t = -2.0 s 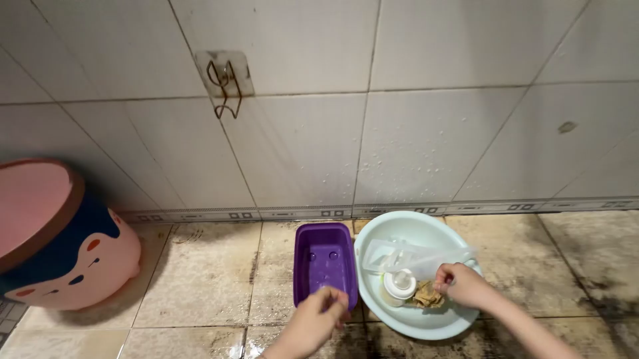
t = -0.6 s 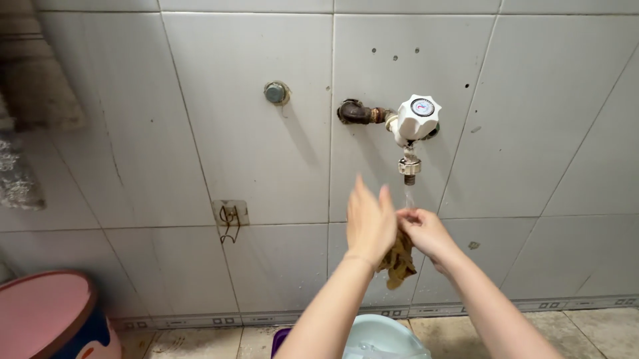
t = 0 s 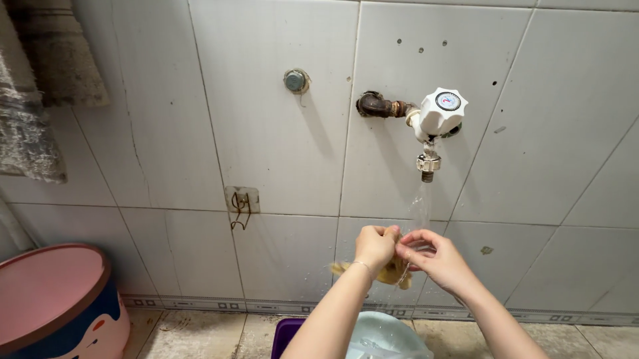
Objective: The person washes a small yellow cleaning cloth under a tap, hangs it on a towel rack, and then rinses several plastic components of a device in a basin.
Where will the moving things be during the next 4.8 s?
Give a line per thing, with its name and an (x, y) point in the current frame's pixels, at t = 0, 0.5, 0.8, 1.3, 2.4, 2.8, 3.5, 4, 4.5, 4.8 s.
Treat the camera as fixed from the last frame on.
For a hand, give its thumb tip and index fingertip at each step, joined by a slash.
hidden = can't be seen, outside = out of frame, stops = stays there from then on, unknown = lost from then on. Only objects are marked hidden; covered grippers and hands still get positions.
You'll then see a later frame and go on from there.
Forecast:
yellow cloth with brown spots: (389, 271) (387, 273) (392, 278) (394, 289) (401, 267) (420, 268) (400, 274) (403, 269) (400, 269) (406, 273)
left hand: (398, 229)/(400, 242) (394, 234)/(386, 241) (383, 253)/(384, 253) (391, 229)/(396, 238) (414, 250)/(410, 253) (411, 243)/(398, 256) (360, 246)/(367, 260) (398, 262)/(393, 268) (384, 259)/(382, 262) (383, 285)/(380, 280)
right hand: (395, 249)/(400, 241) (389, 257)/(393, 257) (408, 246)/(414, 244) (405, 253)/(407, 249) (414, 232)/(411, 228) (431, 245)/(430, 249) (401, 251)/(398, 253) (402, 240)/(395, 253) (410, 264)/(419, 263) (418, 254)/(419, 250)

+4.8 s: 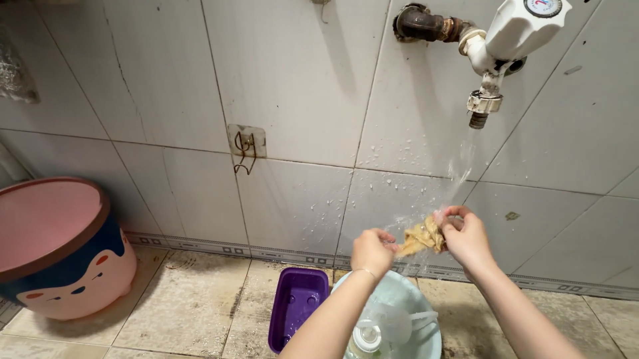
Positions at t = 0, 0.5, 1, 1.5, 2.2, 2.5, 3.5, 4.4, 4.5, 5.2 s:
yellow cloth with brown spots: (423, 237) (411, 251) (411, 246) (409, 252) (424, 233) (439, 215) (436, 220) (444, 215) (440, 226) (434, 264)
left hand: (397, 247)/(393, 242) (426, 247)/(415, 234) (435, 205)/(431, 212) (378, 233)/(370, 231) (439, 222)/(421, 215) (440, 241)/(427, 252) (419, 179)/(444, 200) (425, 201)/(433, 191) (424, 216)/(419, 202) (378, 261)/(378, 253)
right hand: (440, 219)/(441, 214) (430, 225)/(434, 219) (409, 250)/(416, 240) (439, 223)/(435, 214) (426, 225)/(424, 220) (464, 199)/(457, 185) (470, 17)/(537, 55) (452, 199)/(417, 206) (449, 204)/(418, 207) (428, 236)/(427, 259)

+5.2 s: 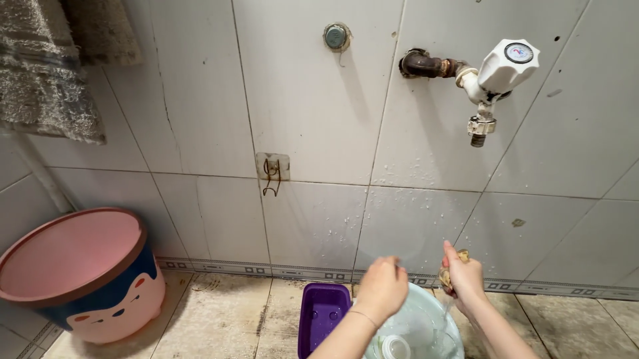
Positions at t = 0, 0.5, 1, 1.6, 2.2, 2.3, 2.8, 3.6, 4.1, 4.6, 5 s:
yellow cloth with brown spots: (453, 269) (440, 278) (450, 274) (434, 286) (420, 265) (405, 239) outside hidden hidden hidden hidden
left hand: (401, 268)/(400, 262) (441, 281)/(444, 272) (368, 259)/(375, 250) (366, 252)/(371, 247) (352, 216)/(362, 218) (348, 206)/(352, 210) outside unknown
right hand: (445, 243)/(446, 264) (425, 257)/(426, 249) (432, 248)/(442, 277) (427, 258)/(429, 283) (403, 233)/(416, 261) (396, 206)/(388, 230) outside unknown

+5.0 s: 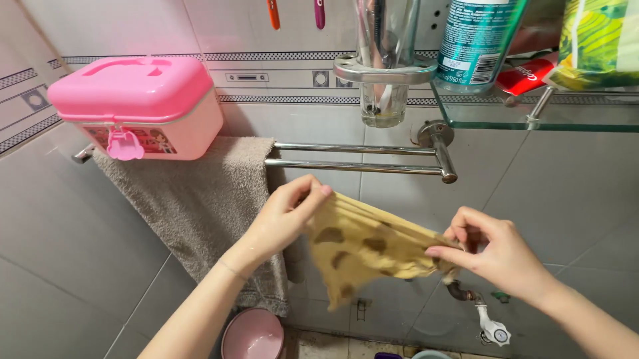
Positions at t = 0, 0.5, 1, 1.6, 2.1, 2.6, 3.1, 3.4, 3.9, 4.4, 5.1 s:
yellow cloth with brown spots: (371, 244) (355, 271) (361, 337) (340, 180) (345, 190) (355, 189) (349, 187) (355, 192) stops
left hand: (328, 187)/(310, 206) (303, 231)/(291, 237) (303, 293)/(300, 290) (262, 131)/(269, 139) (305, 153)/(294, 135) (309, 180)/(292, 157) (297, 213)/(297, 208) (289, 207)/(295, 212) (282, 202)/(283, 207) (280, 207)/(280, 211) (106, 150)/(139, 154)
right hand: (431, 253)/(471, 246) (428, 270)/(426, 273) (438, 312)/(452, 312) (437, 151)/(440, 149) (388, 154)/(392, 156) (405, 202)/(407, 167) (447, 201)/(452, 176) (410, 218)/(421, 208) (406, 211)/(416, 216) (409, 212)/(422, 216) (362, 251)/(357, 249)

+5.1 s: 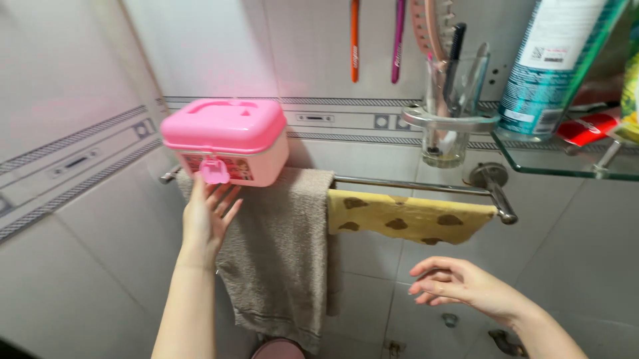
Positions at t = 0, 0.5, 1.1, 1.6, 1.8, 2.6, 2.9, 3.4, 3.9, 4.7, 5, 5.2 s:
pink plastic box with latch: (226, 141) (241, 154) (260, 164) (261, 167) (260, 164) (216, 139) (210, 136) (211, 136) (216, 151) hidden hidden hidden
left hand: (199, 173)/(218, 177) (209, 189)/(214, 193) (218, 196)/(237, 190) (246, 190)/(257, 192) (243, 185)/(257, 188) (215, 184)/(198, 176) (236, 182)/(217, 171) (251, 164)/(211, 134) (283, 198)/(233, 170) outside outside outside
right hand: (420, 283)/(413, 280) (308, 217)/(337, 147) (280, 206)/(294, 134) (284, 212)/(282, 142) (281, 209)/(283, 142) (239, 159)/(248, 114) (233, 156)/(246, 99) (398, 233)/(393, 208) (598, 323)/(566, 296) outside outside outside

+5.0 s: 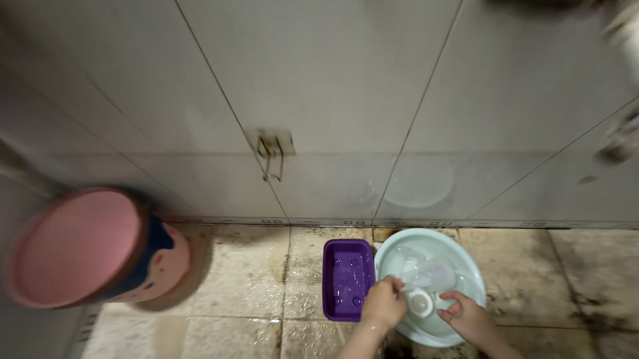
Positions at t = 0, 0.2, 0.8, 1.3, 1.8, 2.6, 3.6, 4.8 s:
clear baby bottle: (416, 306) (416, 318) (391, 306) (382, 308) (381, 337) (383, 330) (367, 302) outside
white bottle lid with straw: (420, 302) (419, 314) (400, 290) (392, 292) (388, 328) (410, 291) (402, 300) hidden
left hand: (398, 296)/(403, 289) (411, 280)/(424, 270) (434, 307)/(420, 269) (427, 312)/(436, 287) (408, 309)/(406, 280) (403, 317)/(397, 277) (381, 300)/(369, 259) (615, 282)/(628, 260)
right hand: (438, 311)/(441, 300) (411, 327)/(424, 299) (402, 267)/(419, 254) (413, 276)/(413, 262) (434, 287)/(424, 237) (414, 258)/(411, 236) (395, 294)/(404, 274) outside

